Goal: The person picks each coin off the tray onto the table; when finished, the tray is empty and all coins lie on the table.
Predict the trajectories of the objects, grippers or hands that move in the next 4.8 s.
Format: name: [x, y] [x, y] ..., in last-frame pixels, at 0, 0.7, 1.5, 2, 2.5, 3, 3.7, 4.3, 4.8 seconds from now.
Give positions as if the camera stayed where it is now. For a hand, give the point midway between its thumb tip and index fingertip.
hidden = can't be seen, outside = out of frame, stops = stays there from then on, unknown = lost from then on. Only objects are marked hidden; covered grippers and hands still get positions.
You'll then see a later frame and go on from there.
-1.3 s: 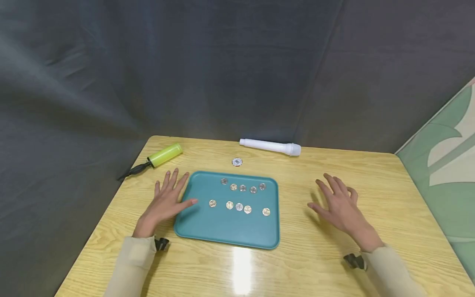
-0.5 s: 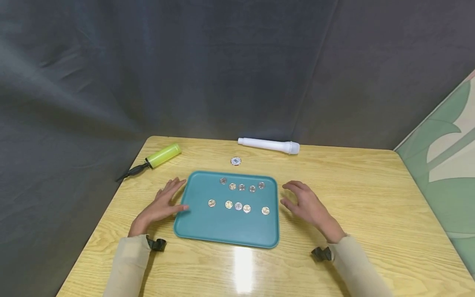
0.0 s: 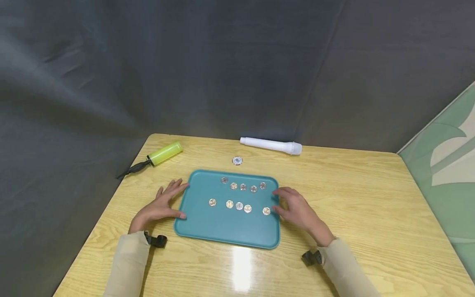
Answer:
right hand: [278, 200] [272, 205] [271, 191] [268, 185] stops

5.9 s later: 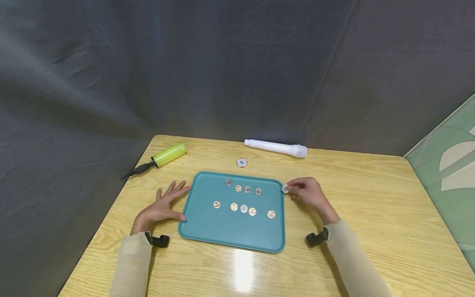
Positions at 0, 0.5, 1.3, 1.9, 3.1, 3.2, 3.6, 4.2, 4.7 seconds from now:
silver coin: [286, 189] [294, 192] stops
right hand: [293, 187] [302, 191] [303, 193] [302, 192] [300, 184] [298, 182] [286, 179] [268, 182] [263, 187]

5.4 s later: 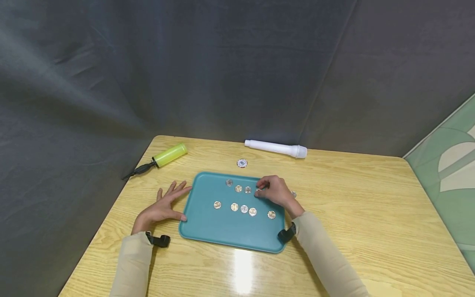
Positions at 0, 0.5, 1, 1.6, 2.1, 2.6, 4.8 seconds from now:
silver coin: [258, 191] [259, 191] [258, 191] [258, 191] [259, 191] [260, 191] [295, 185]
right hand: [261, 190] [260, 191] [261, 190] [261, 191] [262, 193] [263, 191] [303, 185]

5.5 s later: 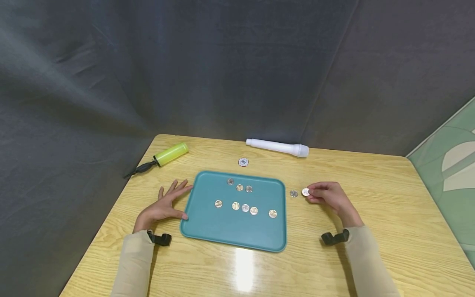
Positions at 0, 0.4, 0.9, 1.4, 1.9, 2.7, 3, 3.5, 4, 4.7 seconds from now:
right hand: [314, 190] [314, 191] [312, 193] [313, 193] [313, 193] [300, 178] [287, 177] [271, 178] [258, 182] [251, 187]

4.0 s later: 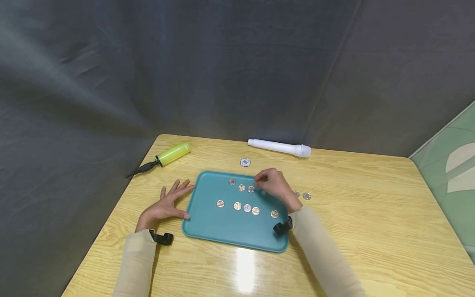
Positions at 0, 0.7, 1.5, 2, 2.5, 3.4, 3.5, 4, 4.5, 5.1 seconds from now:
silver coin: [251, 189] [251, 190] [250, 188] [251, 189] [252, 189] [255, 189] [256, 189] [261, 188] [270, 186] [295, 185]
right hand: [260, 183] [253, 187] [253, 189] [255, 191] [256, 191] [262, 188] [263, 187] [269, 185] [280, 184] [304, 184]

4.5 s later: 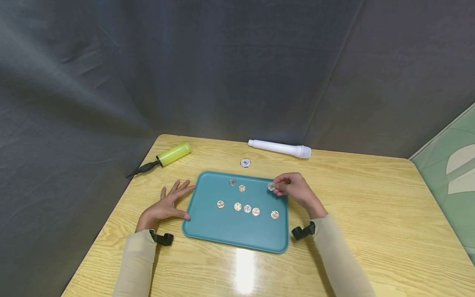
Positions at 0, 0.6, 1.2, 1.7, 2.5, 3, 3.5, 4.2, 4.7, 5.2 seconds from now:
silver coin: [271, 186] [295, 186] [312, 190] [320, 196] stops
right hand: [280, 185] [305, 185] [321, 189] [329, 195] [328, 197] [329, 198] [328, 186] [304, 173] [277, 172] [259, 174]

